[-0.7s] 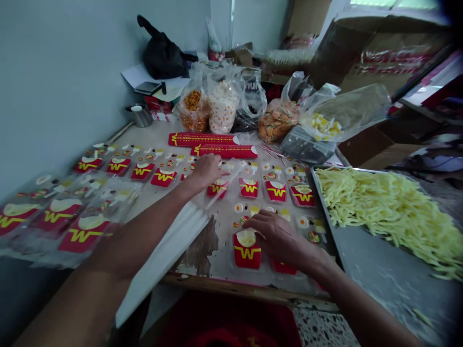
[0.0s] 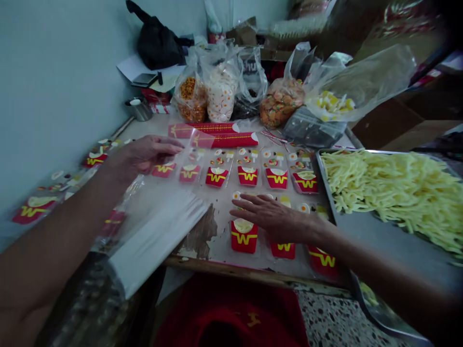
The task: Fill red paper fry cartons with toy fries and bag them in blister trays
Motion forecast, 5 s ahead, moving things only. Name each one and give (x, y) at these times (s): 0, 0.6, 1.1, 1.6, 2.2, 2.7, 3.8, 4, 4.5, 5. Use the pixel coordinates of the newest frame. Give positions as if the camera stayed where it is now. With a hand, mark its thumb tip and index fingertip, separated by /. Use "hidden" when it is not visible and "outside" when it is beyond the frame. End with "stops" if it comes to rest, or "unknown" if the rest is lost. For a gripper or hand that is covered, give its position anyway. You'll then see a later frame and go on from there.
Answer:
blister tray with red fry carton: (245, 226) (234, 233) (250, 191) (261, 165) (255, 181) (250, 189) (237, 227) (225, 231) (210, 220) (212, 218)
clear plastic bag: (170, 173) (154, 213) (174, 214) (211, 224) (214, 230) (198, 225) (184, 238) (187, 240) (206, 229) (210, 231)
left hand: (179, 150)/(178, 145) (175, 180)/(174, 181) (191, 181)/(192, 185) (219, 190)/(208, 191) (229, 202)/(220, 195) (221, 196)/(219, 187) (200, 220)/(204, 214) (204, 222)/(204, 221) (193, 225)/(195, 206) (199, 218)/(205, 201)
right hand: (268, 223)/(233, 214) (244, 235)/(206, 223) (251, 204)/(229, 171) (251, 178)/(252, 138) (251, 190)/(248, 157) (251, 200)/(240, 170) (238, 245)/(223, 205) (226, 248)/(212, 207) (219, 250)/(228, 210) (223, 248)/(232, 217)

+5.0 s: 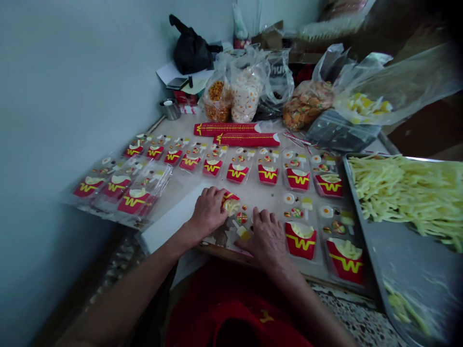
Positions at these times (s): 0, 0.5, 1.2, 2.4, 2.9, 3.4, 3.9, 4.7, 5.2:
blister tray with red fry carton: (233, 209) (232, 211) (224, 206) (104, 177) (92, 177) stops
blister tray with red fry carton: (300, 228) (300, 228) (300, 228) (300, 228) (300, 228) (302, 229) (271, 225) (266, 180) (268, 184)
clear plastic bag: (231, 220) (231, 221) (227, 212) (106, 180) (90, 179) stops
clear plastic bag: hidden hidden hidden hidden hidden (183, 215) (171, 206) (227, 228) (236, 228)
left hand: (221, 207)/(227, 193) (224, 202)/(224, 204) (227, 210)/(230, 210) (125, 179)/(110, 163) (195, 196)/(182, 184) (200, 195)/(187, 185) (195, 188)/(192, 187) (226, 195)/(216, 193) (233, 203)/(225, 196)
right hand: (242, 238)/(252, 210) (244, 240)/(252, 211) (241, 222)/(252, 204) (253, 220)/(251, 219) (267, 235)/(265, 234) (300, 258)/(295, 259) (290, 242)/(257, 216) (260, 187)/(264, 153) (265, 190)/(269, 159)

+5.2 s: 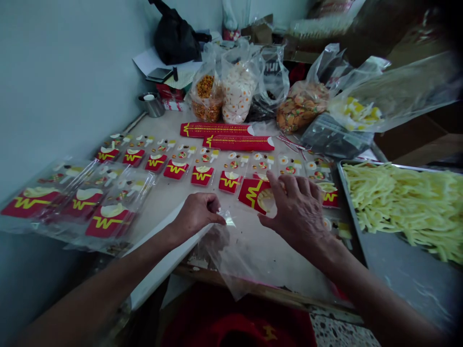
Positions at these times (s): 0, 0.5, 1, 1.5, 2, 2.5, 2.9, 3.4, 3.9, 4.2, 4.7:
blister tray with red fry carton: (266, 200) (259, 206) (283, 192) (292, 214) (297, 219) (294, 220) (280, 216) (279, 230) (271, 244) (241, 238) (230, 231)
clear plastic bag: (231, 253) (209, 265) (214, 236) (217, 243) (229, 262) (228, 256) (229, 250) (232, 238) (232, 255) (228, 255) (228, 246)
left hand: (227, 222)/(218, 214) (227, 220)/(226, 205) (227, 222)/(225, 208) (240, 232)/(228, 230) (252, 245)/(238, 238) (247, 249)/(236, 237) (249, 242)/(238, 229) (245, 234)/(239, 215) (246, 239)/(248, 233) (234, 218)/(242, 214) (214, 226)/(219, 211)
right hand: (264, 208)/(269, 173) (257, 215)/(259, 181) (272, 207)/(286, 167) (284, 225)/(293, 183) (289, 228)/(297, 187) (288, 229)/(291, 192) (276, 227)/(274, 192) (278, 247)/(268, 208) (269, 262)/(258, 219) (233, 254)/(246, 214) (247, 261)/(258, 229)

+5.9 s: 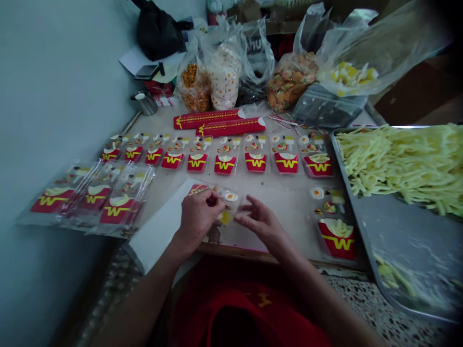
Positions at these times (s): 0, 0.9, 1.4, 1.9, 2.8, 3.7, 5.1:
blister tray with red fry carton: (213, 202) (140, 186) (82, 198) stops
blister tray with red fry carton: (334, 227) (334, 227) (334, 227) (330, 221) (279, 216) (296, 179) (274, 210)
clear plastic bag: (216, 207) (143, 188) (81, 200) stops
clear plastic bag: hidden hidden hidden (172, 220) (203, 207) (209, 221) (218, 218)
left hand: (218, 201)/(221, 200) (151, 198)/(138, 168) (169, 193)/(161, 185) (177, 191)/(171, 194) (217, 190)/(215, 194) (231, 191)/(228, 196) (240, 200)/(236, 189)
right hand: (231, 215)/(236, 199) (241, 196)/(242, 190) (251, 214)/(251, 211) (330, 254)/(331, 257) (283, 224)/(265, 191) (288, 191)/(293, 148) (279, 222)/(262, 186)

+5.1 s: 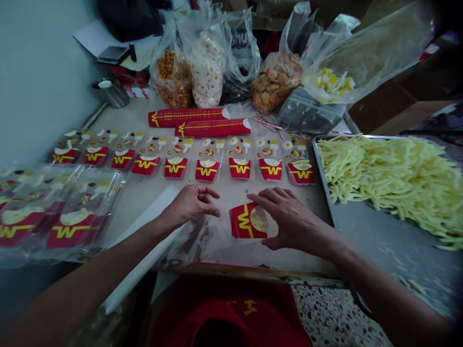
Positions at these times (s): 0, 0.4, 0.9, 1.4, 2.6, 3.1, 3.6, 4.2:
blister tray with red fry carton: (259, 221) (223, 230) (222, 227) (229, 234) (176, 210) (66, 218) (68, 216) (66, 220)
blister tray with red fry carton: (208, 162) (208, 162) (208, 162) (208, 162) (208, 162) (208, 162) (208, 163) (249, 228)
clear plastic bag: (199, 236) (199, 244) (218, 236) (226, 240) (182, 212) (69, 219) (71, 218) (64, 224)
left hand: (224, 215)/(219, 200) (218, 213)/(224, 208) (211, 229)/(212, 212) (223, 227)/(225, 228) (186, 225)/(197, 185) (92, 208)/(64, 201) (107, 215)/(77, 188) (148, 208)/(144, 195)
right hand: (264, 237)/(247, 199) (221, 248)/(224, 208) (237, 250)/(247, 217) (239, 248)/(247, 219) unknown

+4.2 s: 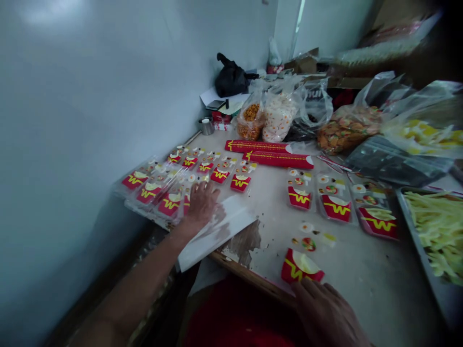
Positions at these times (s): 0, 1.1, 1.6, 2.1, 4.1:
blister tray with red fry carton: (176, 197) (178, 201) (184, 200) (149, 213) hidden
blister tray with red fry carton: (307, 258) hidden hidden hidden (241, 256)
clear plastic bag: (174, 199) (179, 202) (185, 199) (151, 211) hidden
stack of bagged fry trays: (175, 202) (181, 204) (187, 201) (154, 213) hidden
left hand: (217, 207)/(217, 196) (159, 209)/(149, 214) unknown

